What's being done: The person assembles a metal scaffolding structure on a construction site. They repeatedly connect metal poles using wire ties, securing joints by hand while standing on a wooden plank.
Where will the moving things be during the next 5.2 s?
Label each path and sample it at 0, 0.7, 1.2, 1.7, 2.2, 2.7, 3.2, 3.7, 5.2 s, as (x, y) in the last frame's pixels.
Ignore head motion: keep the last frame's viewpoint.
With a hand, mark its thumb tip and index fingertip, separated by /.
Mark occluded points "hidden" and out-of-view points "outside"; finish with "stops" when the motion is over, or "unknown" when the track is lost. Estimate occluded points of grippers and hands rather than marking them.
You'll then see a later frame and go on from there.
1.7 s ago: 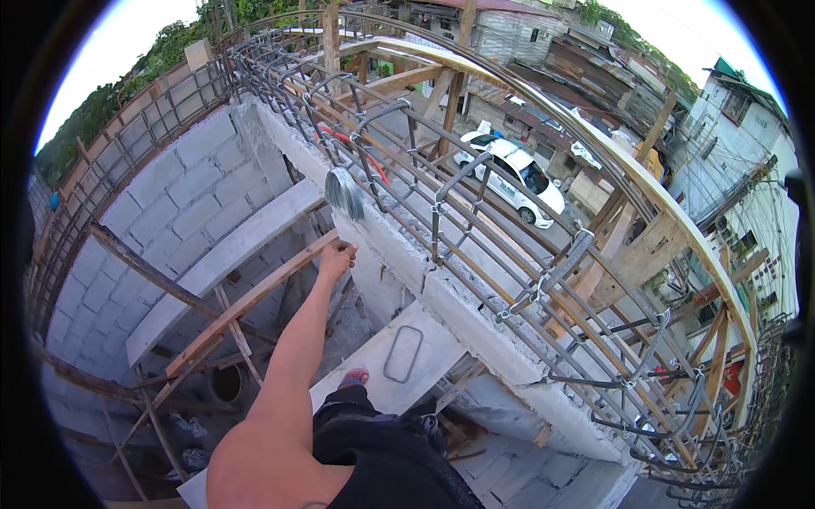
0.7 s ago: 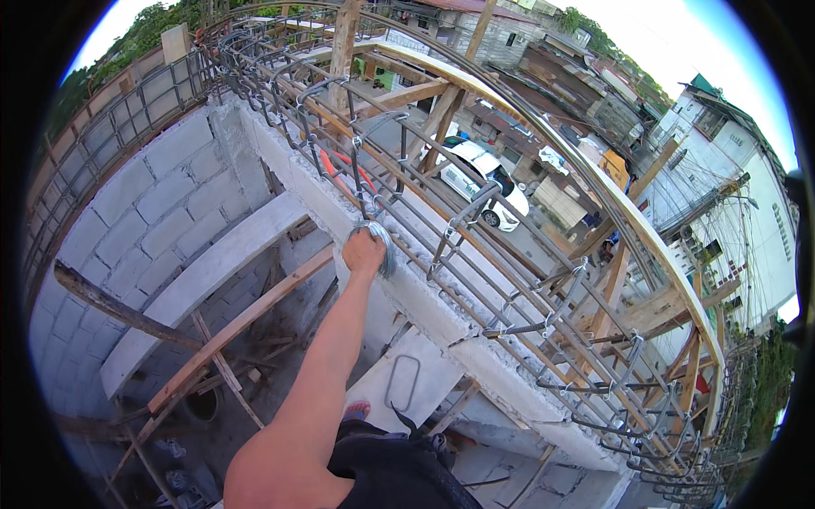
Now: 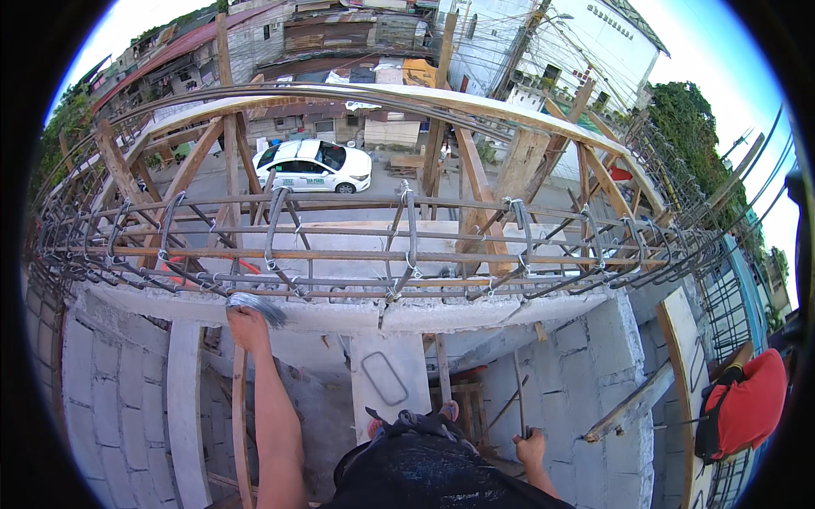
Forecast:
hooked rebar tying tool: (521, 397) (390, 333) (404, 345) (403, 356) (413, 356) (403, 344) (403, 351) (405, 349) (298, 392)
thin silver tie wire: hidden (351, 332) (462, 337) (441, 383) hidden hidden hidden hidden (353, 419)
left hand: (240, 307)/(237, 310) (352, 374)/(352, 372) (430, 420)/(435, 413) (430, 410)/(434, 413) (405, 427)/(414, 405) (396, 396)/(394, 385) (405, 424)/(401, 403) (384, 407)/(385, 393) (351, 415)/(343, 403)
right hand: (513, 437)/(525, 436) (446, 407)/(451, 390) (444, 421)/(456, 409) (439, 421)/(444, 409) (427, 421)/(432, 418) (428, 419)/(435, 413) (427, 426)/(430, 420) (423, 425)/(422, 410) (362, 451)/(362, 447)

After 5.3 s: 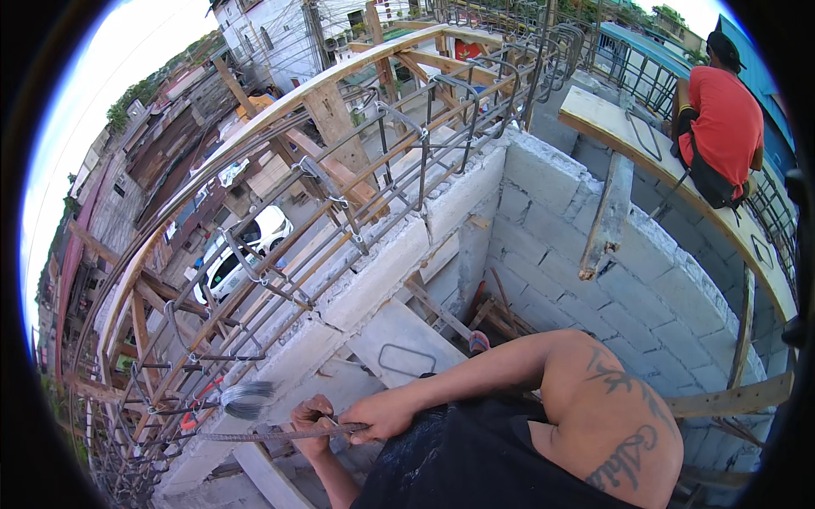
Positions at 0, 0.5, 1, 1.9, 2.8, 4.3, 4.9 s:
hooked rebar tying tool: (274, 435) (281, 402) (381, 330) (484, 278) (489, 216) (489, 213) (478, 226)
thin silver tie wire: (331, 419) (348, 397) (361, 381) (378, 228) (412, 185) stops
left hand: (333, 418)/(327, 413) (344, 402)/(354, 395) (359, 399)/(366, 403) (386, 250)/(392, 250) (408, 194)/(416, 198) (430, 190)/(450, 187) (428, 186)/(443, 202)
right hand: (352, 443)/(354, 436) (360, 423)/(355, 413) (438, 358)/(441, 348) (504, 314)/(508, 316) (520, 248)/(523, 259) (542, 240)/(541, 227) (525, 250)/(512, 263)

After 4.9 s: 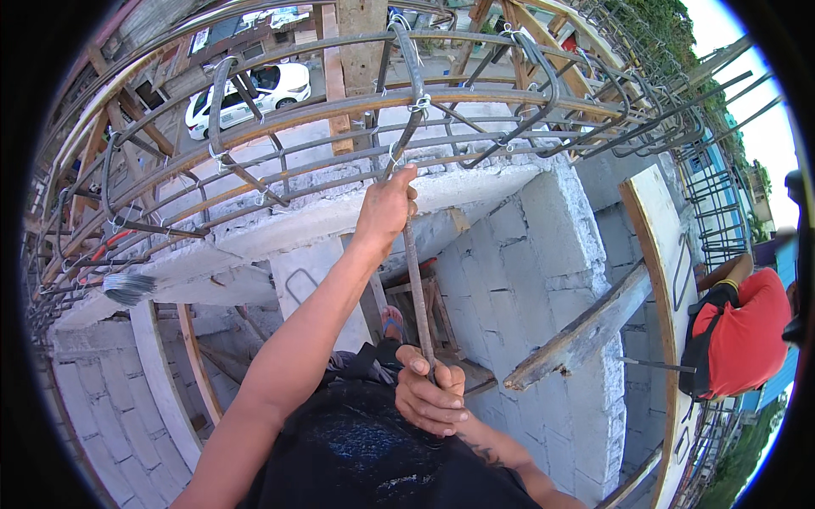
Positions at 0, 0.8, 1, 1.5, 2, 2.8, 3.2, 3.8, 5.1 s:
hooked rebar tying tool: (416, 286) (458, 247) (471, 254) (494, 223) (478, 253) (500, 250) (445, 301) (383, 308) (400, 290)
thin silver tie wire: (393, 158) (404, 154) (408, 154) (411, 165) (413, 167) (447, 156) (435, 159) (384, 173) (390, 169)
left hand: (404, 168)/(413, 197) (419, 174)/(406, 188) (420, 175)/(410, 191) (418, 174)/(434, 164) (418, 176)/(434, 168) (444, 165)/(425, 196) (439, 180)/(427, 202) (389, 162)/(401, 178) (410, 180)/(404, 186)
right hand: (449, 366)/(420, 370) (474, 304)/(484, 289) (486, 309)/(496, 301) (520, 287)/(534, 277) (536, 321)/(508, 325) (513, 327)/(520, 332) (474, 358)/(444, 369) (398, 368)/(392, 372) (398, 346)/(408, 357)

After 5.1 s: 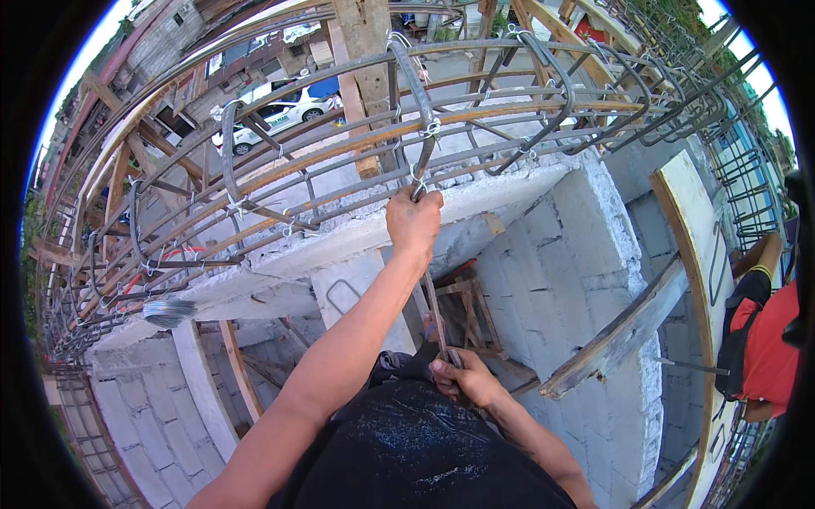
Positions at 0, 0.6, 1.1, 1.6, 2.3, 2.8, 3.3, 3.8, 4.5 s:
hooked rebar tying tool: (434, 305) (477, 278) (522, 214) (523, 243) (488, 301) (486, 300) (480, 336) (474, 333) (464, 328)
thin silver tie wire: (418, 182) (436, 169) (437, 168) (446, 169) (439, 178) (424, 185) stops
left hand: (436, 196)/(430, 202) (451, 190)/(447, 188) (461, 183)/(421, 168) (468, 199)/(426, 172) (448, 175)/(427, 180) (209, 331)/(214, 332) (161, 308)/(166, 309) (161, 273)/(165, 272) (160, 276)/(163, 274)
right hand: (433, 360)/(444, 370) (484, 351)/(501, 348) (560, 269)/(569, 265) (567, 304)/(582, 295) (525, 347)/(538, 336) (518, 333)/(535, 323) (495, 372)/(512, 377) (481, 374)/(495, 372) (470, 372)/(482, 371)

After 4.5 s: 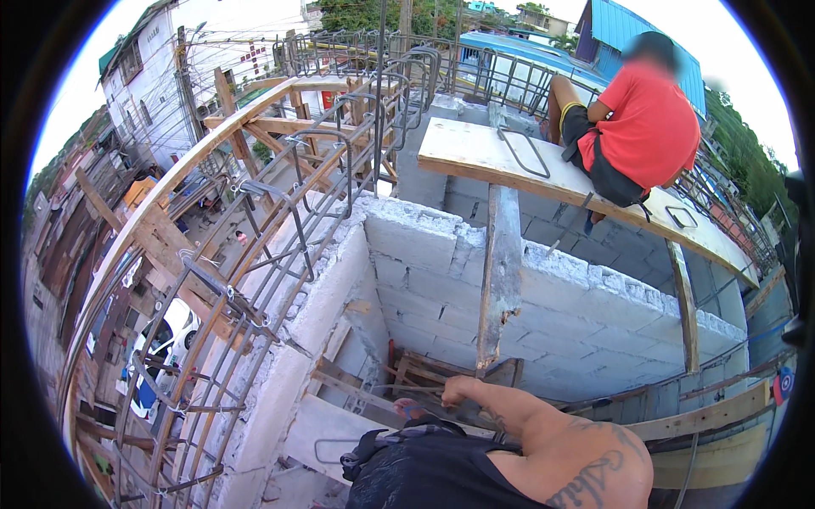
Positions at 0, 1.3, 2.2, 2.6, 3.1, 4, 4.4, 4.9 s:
hooked rebar tying tool: (407, 387) (338, 374) (327, 389) (327, 388) (287, 439) (283, 339) (328, 296) (379, 327)
thin silver tie wire: hidden hidden (364, 424) (360, 423) (333, 412) (327, 411) (348, 381) (261, 378)
left hand: outside (330, 467)/(326, 460) (373, 430)/(353, 408) (366, 432)/(351, 428) (346, 436)/(337, 434) (308, 415)/(316, 418) (345, 388)/(359, 394) (274, 391)/(282, 391)
right hand: (443, 407)/(453, 399) (373, 410)/(369, 406) (374, 419)/(379, 407) (369, 418)/(376, 413) (364, 433)/(350, 427) (343, 409)/(342, 421) (359, 369)/(366, 387) (423, 373)/(429, 368)

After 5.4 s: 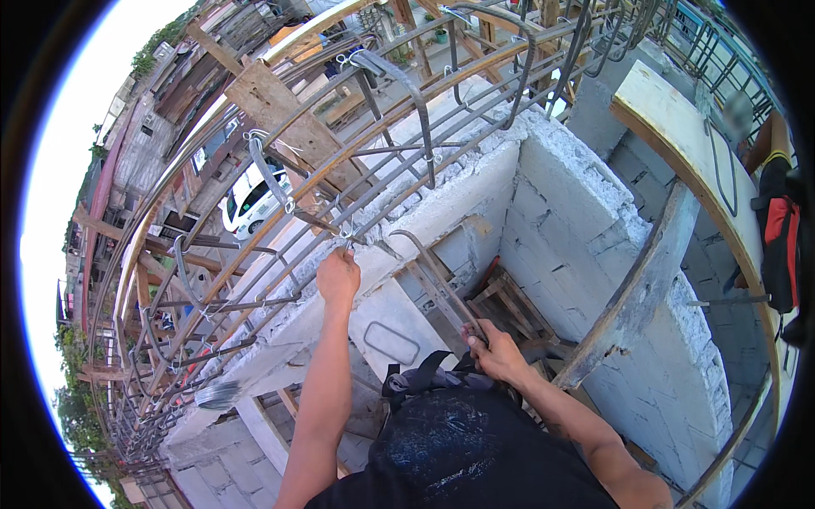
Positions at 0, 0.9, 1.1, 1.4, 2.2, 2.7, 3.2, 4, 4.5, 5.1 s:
hooked rebar tying tool: (443, 282) (423, 293) (435, 281) (446, 271) (449, 266) (424, 314) (399, 316) (395, 322) (387, 311) (391, 309)
thin silver tie wire: (348, 244) (356, 244) (362, 249) (379, 242) (384, 236) (374, 246) (368, 247) (363, 252) (350, 245) (356, 248)
left hand: (349, 252)/(346, 257) (358, 257)/(367, 263) (366, 261)/(379, 267) (379, 250)/(396, 254) (383, 243)/(404, 236) (382, 242)/(397, 249) (360, 254)/(389, 255) (350, 253)/(382, 257) (342, 224)/(340, 238) (358, 212)/(327, 224)
right hand: (471, 343)/(474, 331) (444, 337)/(451, 344) (462, 322)/(467, 326) (476, 304)/(487, 314) (471, 308)/(481, 304) (434, 334)/(427, 347) (419, 342)/(419, 340) (425, 359)/(419, 357) (423, 360)/(416, 355) (429, 357)/(426, 362)

